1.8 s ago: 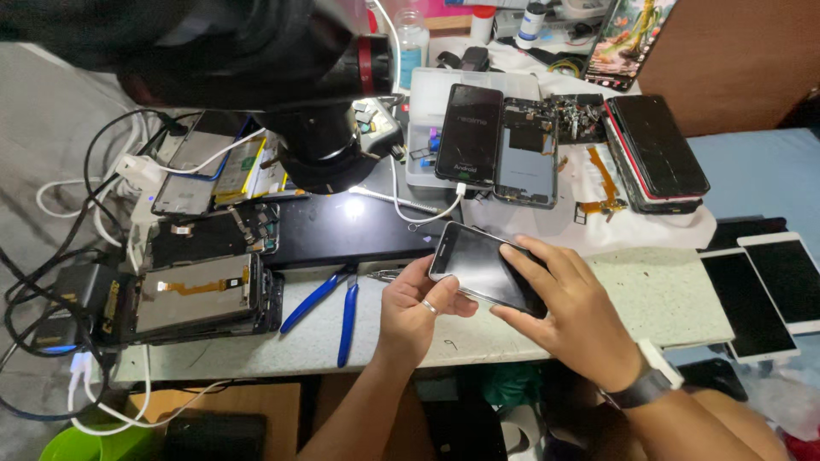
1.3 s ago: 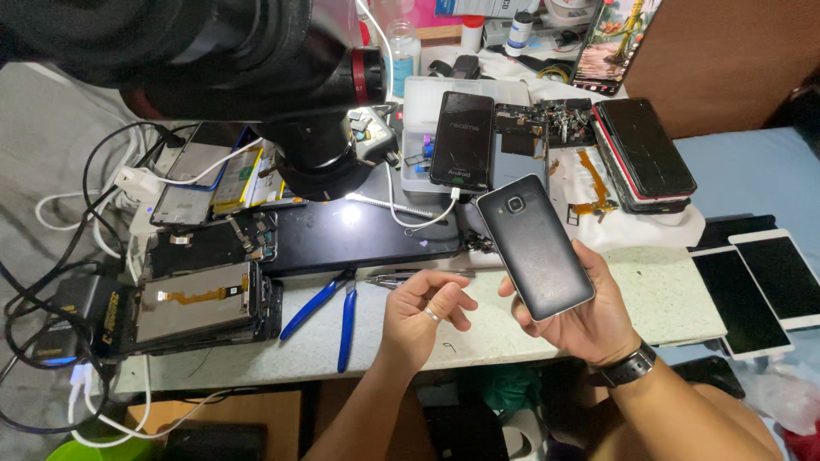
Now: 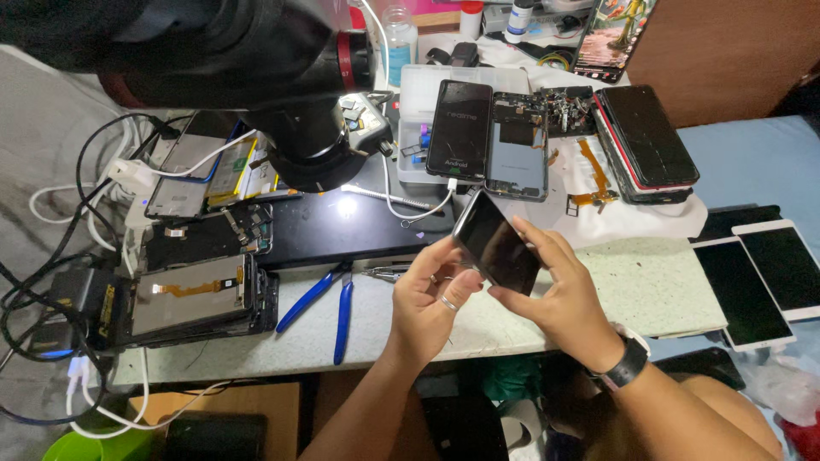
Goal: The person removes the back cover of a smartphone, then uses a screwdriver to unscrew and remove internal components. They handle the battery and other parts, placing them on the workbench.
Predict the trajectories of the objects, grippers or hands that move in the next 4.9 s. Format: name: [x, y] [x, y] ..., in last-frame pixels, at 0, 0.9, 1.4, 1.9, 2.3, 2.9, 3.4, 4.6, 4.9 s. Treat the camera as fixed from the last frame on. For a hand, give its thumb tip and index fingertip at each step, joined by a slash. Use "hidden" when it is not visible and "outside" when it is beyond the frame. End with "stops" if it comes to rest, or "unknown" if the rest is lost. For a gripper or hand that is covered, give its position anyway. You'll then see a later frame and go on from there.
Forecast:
black Samsung smartphone: [497, 243] [508, 259] [533, 262] [546, 247] [548, 245] [543, 240] [550, 236] [559, 237] [540, 286]
left hand: [472, 280]/[465, 240] [464, 264]/[462, 243] [471, 276]/[471, 253] [501, 303]/[491, 263] [502, 310]/[498, 268] [517, 310]/[500, 270] [495, 284]/[490, 263] [375, 249]/[388, 231] [386, 276]/[397, 264]
right hand: [498, 294]/[516, 219] [543, 266]/[544, 245] [566, 256]/[578, 224] [537, 280]/[579, 200] [538, 282]/[568, 198] [545, 277]/[554, 204] [561, 266]/[555, 208] [580, 264]/[571, 212] [560, 306]/[531, 252]

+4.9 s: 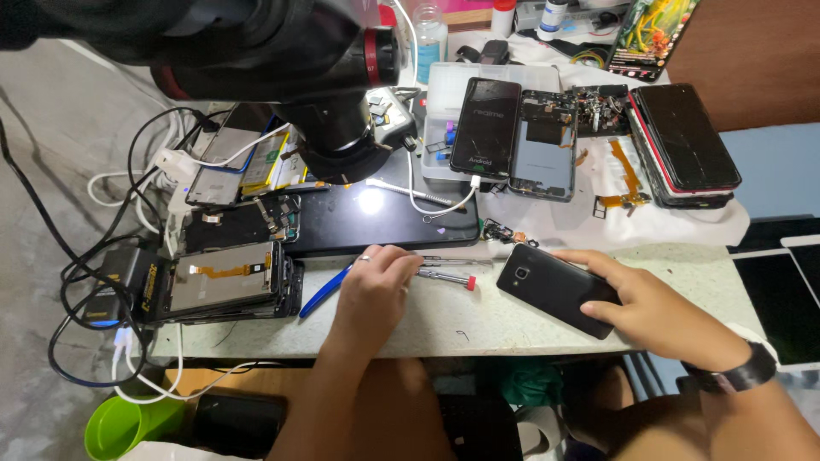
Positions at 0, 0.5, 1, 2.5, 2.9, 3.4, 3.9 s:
red-capped precision screwdriver: [442, 277] [442, 277] [442, 277] [433, 281] [439, 281] [459, 293] [456, 251]
flat metal pry tool: [448, 261] [448, 261] [448, 261] [364, 223] [355, 247] [415, 309] [405, 254]
left hand: [407, 272]/[417, 260] [378, 249]/[389, 229] [400, 260]/[408, 248] [382, 247]/[376, 241] [382, 267]/[366, 243] [433, 300]/[427, 276] [462, 259]/[465, 249]
right hand: [583, 313]/[556, 256] [563, 330]/[565, 248] [567, 329]/[555, 259] [479, 301]/[472, 288] [476, 297]/[469, 279] [499, 301]/[491, 283] [505, 297]/[506, 261]

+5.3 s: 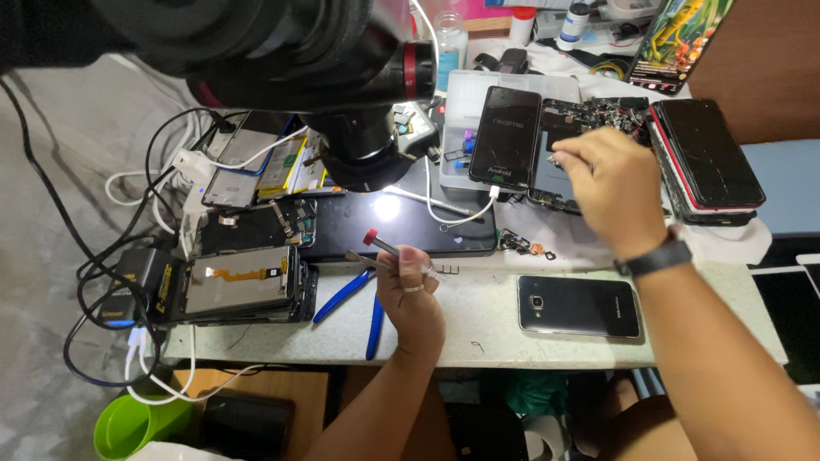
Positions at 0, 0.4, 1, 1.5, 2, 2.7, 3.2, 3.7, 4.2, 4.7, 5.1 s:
red-capped precision screwdriver: [398, 255] [389, 271] [385, 271] [412, 256] [449, 258] [466, 264] [498, 286] [360, 268] [382, 259] [418, 283] [418, 268]
flat metal pry tool: [374, 262] [368, 271] [364, 272] [388, 259] [427, 269] [469, 296] [502, 317] [471, 276] [472, 268] [475, 265] [491, 276]
black SIM card tray: [447, 269] [447, 269] [447, 269] [447, 269] [447, 269] [447, 269] [447, 269] [447, 269] [412, 284] [443, 279] [467, 275]
silver craft knife: [429, 200] [420, 194] [409, 186] [438, 190] stops
left hand: [406, 251]/[412, 264] [389, 258]/[400, 266] [384, 261]/[397, 267] [416, 251]/[423, 249] [458, 262]/[463, 258] [480, 279]/[474, 275] [485, 295]/[471, 300] [376, 268]/[386, 271] [391, 263]/[382, 273] [398, 287]/[390, 294] [461, 272]/[461, 271]
right hand: [560, 153]/[559, 147] [410, 203]/[413, 200] [402, 191]/[403, 193] [466, 278]/[465, 275] [495, 288]/[498, 284] [512, 319]/[526, 272] [546, 322]/[541, 314] [507, 293]/[505, 283] [511, 285]/[502, 281] [516, 280]/[510, 277] [501, 282]/[499, 277]

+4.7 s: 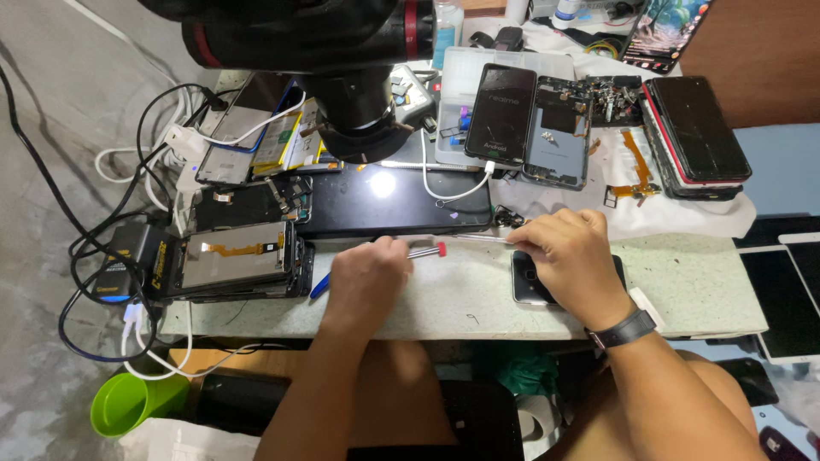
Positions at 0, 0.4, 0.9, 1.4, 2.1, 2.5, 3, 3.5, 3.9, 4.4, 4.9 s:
red-capped precision screwdriver: [420, 252] [421, 236] [435, 240] [439, 237] [447, 246] [454, 263] [453, 262] [471, 239] [455, 244] [471, 256] [473, 254]
flat metal pry tool: [477, 237] [493, 248] hidden hidden [481, 247] stops
black SIM card tray: [447, 239] [470, 238] [484, 238] [489, 241] [574, 150] stops
left hand: [401, 256]/[393, 263] [464, 239]/[464, 239] [476, 242]/[479, 243] [475, 244]/[475, 246] [477, 248]/[477, 269] [487, 263]/[482, 283] [488, 262]/[487, 284] [474, 252]/[494, 244] [454, 248]/[469, 244] [471, 255]/[485, 252] [475, 255]/[489, 254]
right hand: [519, 248]/[513, 244] [503, 250]/[502, 245] [498, 253]/[500, 249] [494, 258]/[502, 248] [606, 141]/[614, 128] [744, 39]/[699, 19] outside [673, 203]/[694, 206] [630, 269]/[635, 228] [722, 63]/[683, 26] [752, 8]/outside

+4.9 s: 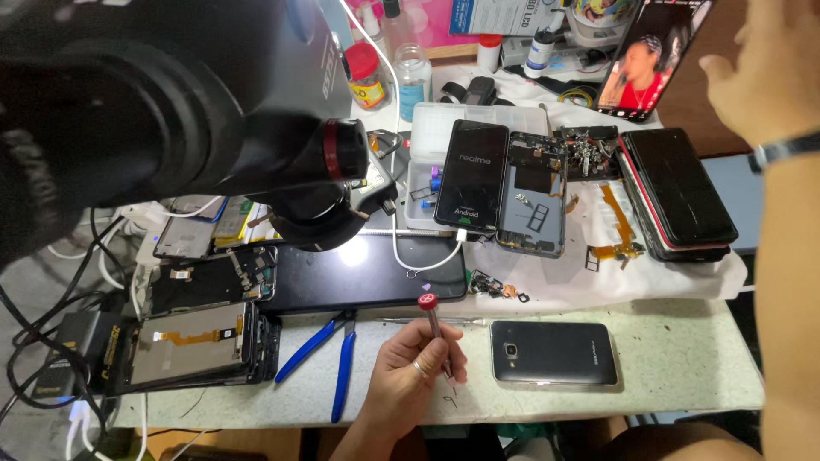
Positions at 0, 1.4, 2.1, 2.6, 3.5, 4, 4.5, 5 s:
black Samsung smartphone: [553, 353] [545, 360] [655, 302] [634, 315] [525, 341] stops
red-capped precision screwdriver: [439, 339] [430, 418] [454, 460] [475, 458] stops
flat metal pry tool: [451, 323] [451, 323] [451, 323] [451, 323] [451, 323] [451, 323] [451, 323] [458, 344]
left hand: [442, 343]/[457, 339] [429, 346]/[422, 319] [435, 363]/[445, 345] [436, 353]/[453, 330] [437, 338]/[435, 336] [392, 335]/[406, 335] [412, 344]/[411, 341] [418, 353]/[416, 355]
right hand: [710, 65]/[744, 10] [567, 376]/[585, 346] [643, 343]/[639, 309] [632, 315]/[596, 293] [547, 324]/[497, 322] [545, 323]/[500, 319] stops

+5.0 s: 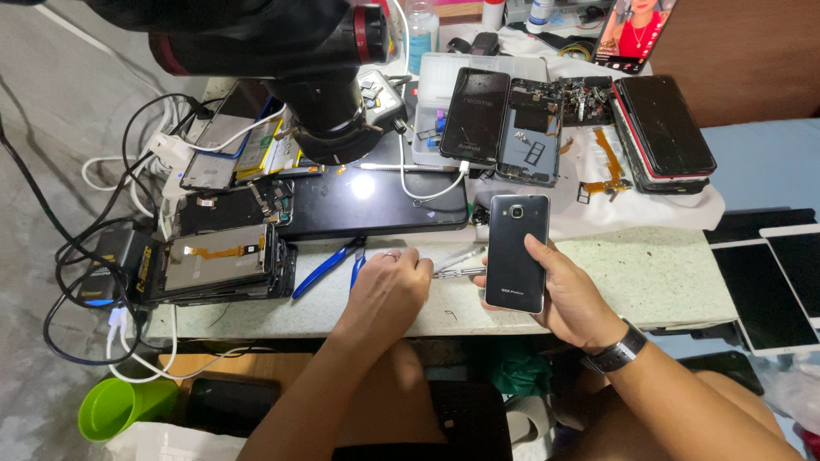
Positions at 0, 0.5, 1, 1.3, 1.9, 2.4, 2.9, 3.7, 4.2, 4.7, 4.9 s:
black Samsung smartphone: [516, 252] [518, 253] [515, 239] [520, 239] [568, 244] [588, 232] [577, 233] stops
flat metal pry tool: [455, 271] [442, 271] [375, 240] [388, 260] [399, 234] [513, 242] [516, 275] [481, 253] [486, 279] [498, 323] [471, 276]
left hand: [418, 271]/[417, 273] [406, 268]/[419, 246] [398, 263]/[391, 258] [414, 261]/[410, 254] [424, 239]/[436, 236] [498, 263]/[513, 227] [493, 299]/[519, 251] [516, 252]/[513, 245] [519, 271]/[512, 263] [520, 293]/[517, 285] [504, 271]/[496, 265]
right hand: [532, 235]/[497, 241] [534, 235]/[499, 240] [533, 222]/[499, 221] [543, 220]/[501, 217] [619, 217]/[552, 209] [643, 213]/[575, 203] [627, 213]/[560, 210] [578, 223]/[561, 216] stops

